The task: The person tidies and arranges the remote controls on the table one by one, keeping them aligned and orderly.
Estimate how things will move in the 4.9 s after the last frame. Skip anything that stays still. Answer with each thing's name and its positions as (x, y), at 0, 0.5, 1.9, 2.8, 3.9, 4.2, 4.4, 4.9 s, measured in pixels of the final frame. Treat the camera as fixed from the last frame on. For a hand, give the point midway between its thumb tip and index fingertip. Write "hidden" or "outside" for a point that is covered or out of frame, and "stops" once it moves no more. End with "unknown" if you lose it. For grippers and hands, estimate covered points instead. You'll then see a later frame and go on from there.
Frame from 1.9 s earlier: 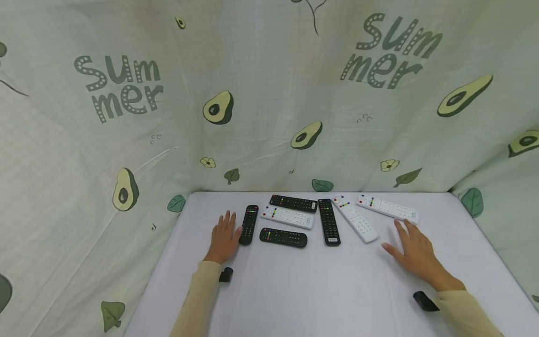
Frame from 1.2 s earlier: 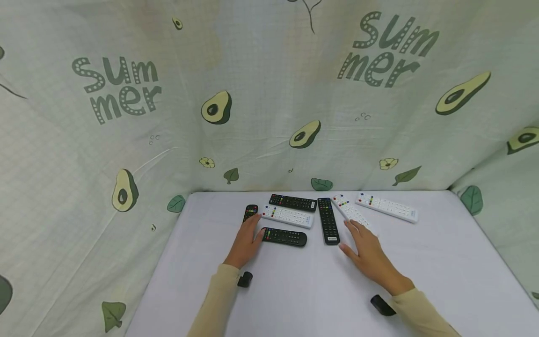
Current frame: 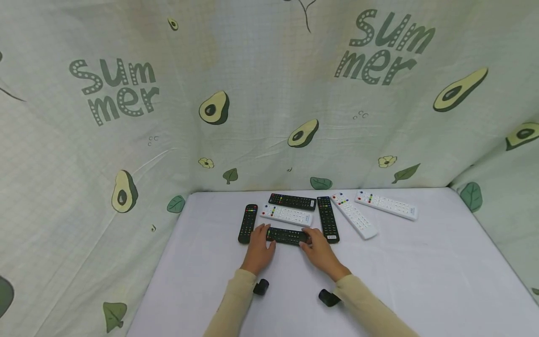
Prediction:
black rounded remote control: (285, 237) (288, 240) (273, 271) (255, 282) (243, 282) stops
left hand: (273, 236) (272, 232) (266, 244) (250, 255) (244, 254) (244, 254) (243, 252) (237, 234)
right hand: (304, 240) (308, 245) (282, 288) (261, 298) (243, 294) (243, 295) (247, 290) (261, 253)

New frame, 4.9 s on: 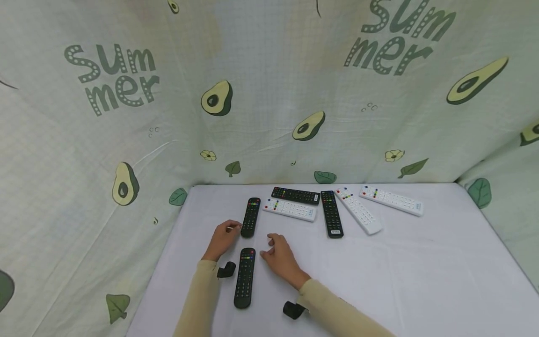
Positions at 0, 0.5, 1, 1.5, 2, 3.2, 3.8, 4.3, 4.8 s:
black rounded remote control: (250, 217) (250, 217) (251, 217) (250, 217) (247, 217) (247, 219) (264, 236) (272, 255) (271, 273)
left hand: (240, 229) (240, 213) (241, 207) (239, 202) (238, 198) (234, 200) (254, 212) (267, 227) (269, 241)
right hand: (264, 248) (257, 234) (253, 227) (253, 230) (253, 233) (257, 234) (274, 252) (280, 271) (277, 286)

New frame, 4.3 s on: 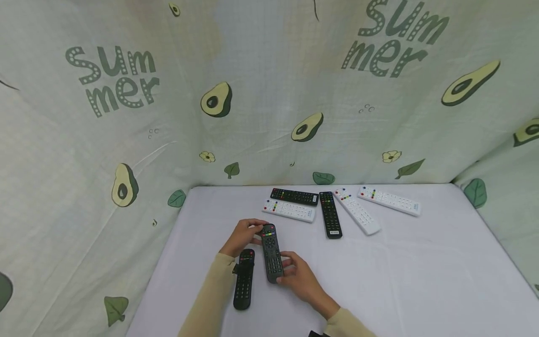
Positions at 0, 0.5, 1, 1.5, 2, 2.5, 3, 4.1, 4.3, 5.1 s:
black rounded remote control: (272, 253) (272, 270) (270, 276) (272, 279) (281, 273) stops
long black remote with white sticker: (330, 215) (330, 215) (330, 215) (330, 215) (330, 215) (330, 215) (330, 215) (335, 221) (337, 224) (340, 240)
left hand: (266, 228) (268, 242) (268, 247) (268, 249) (271, 247) (285, 237) (305, 235) (321, 223) (323, 222) (329, 222)
right hand: (280, 271) (276, 287) (275, 290) (276, 293) (282, 288) (338, 242) (345, 231) (347, 241) (349, 244) (357, 262)

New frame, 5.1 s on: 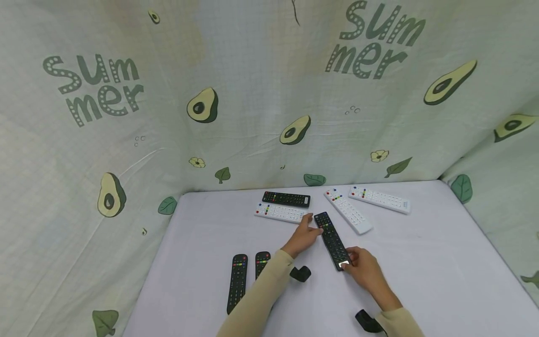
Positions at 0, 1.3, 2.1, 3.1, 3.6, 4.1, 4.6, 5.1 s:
long black remote with white sticker: (332, 241) (316, 263) (294, 278) (289, 285) stops
left hand: (320, 223) (302, 235) (284, 247) (286, 252) (282, 238) (266, 219) (255, 212) (259, 209)
right hand: (349, 262) (329, 286) (305, 305) (297, 307) (312, 261) (315, 224) (308, 216) (307, 216)

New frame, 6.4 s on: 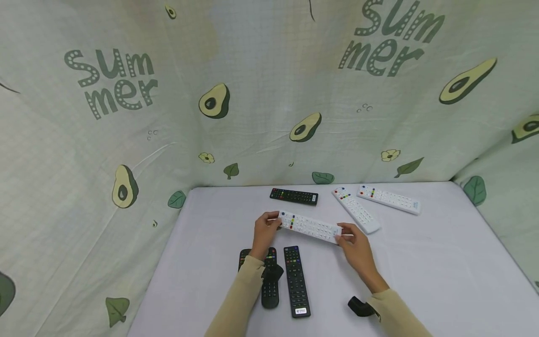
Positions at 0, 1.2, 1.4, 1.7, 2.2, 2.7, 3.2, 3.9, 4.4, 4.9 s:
white remote control: (310, 227) (327, 263) (325, 267) (325, 272) (323, 278) (324, 280) stops
left hand: (281, 218) (310, 231) (312, 233) (314, 238) (318, 243) (320, 245) (323, 247) (307, 227) (288, 211) (275, 202)
right hand: (342, 232) (345, 288) (341, 293) (340, 298) (336, 301) (336, 301) (337, 302) (338, 263) (329, 227) (325, 209)

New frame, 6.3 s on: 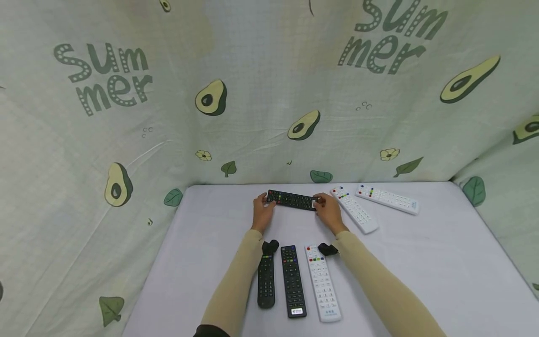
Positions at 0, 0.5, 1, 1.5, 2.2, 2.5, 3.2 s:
long black remote with white sticker: (292, 200) (299, 206) (319, 227) (337, 244) (350, 266) (351, 273) (351, 283)
left hand: (271, 199) (274, 201) (291, 214) (312, 224) (332, 235) (335, 237) (343, 244)
right hand: (317, 201) (327, 208) (349, 235) (367, 259) (376, 291) (371, 299) (365, 309)

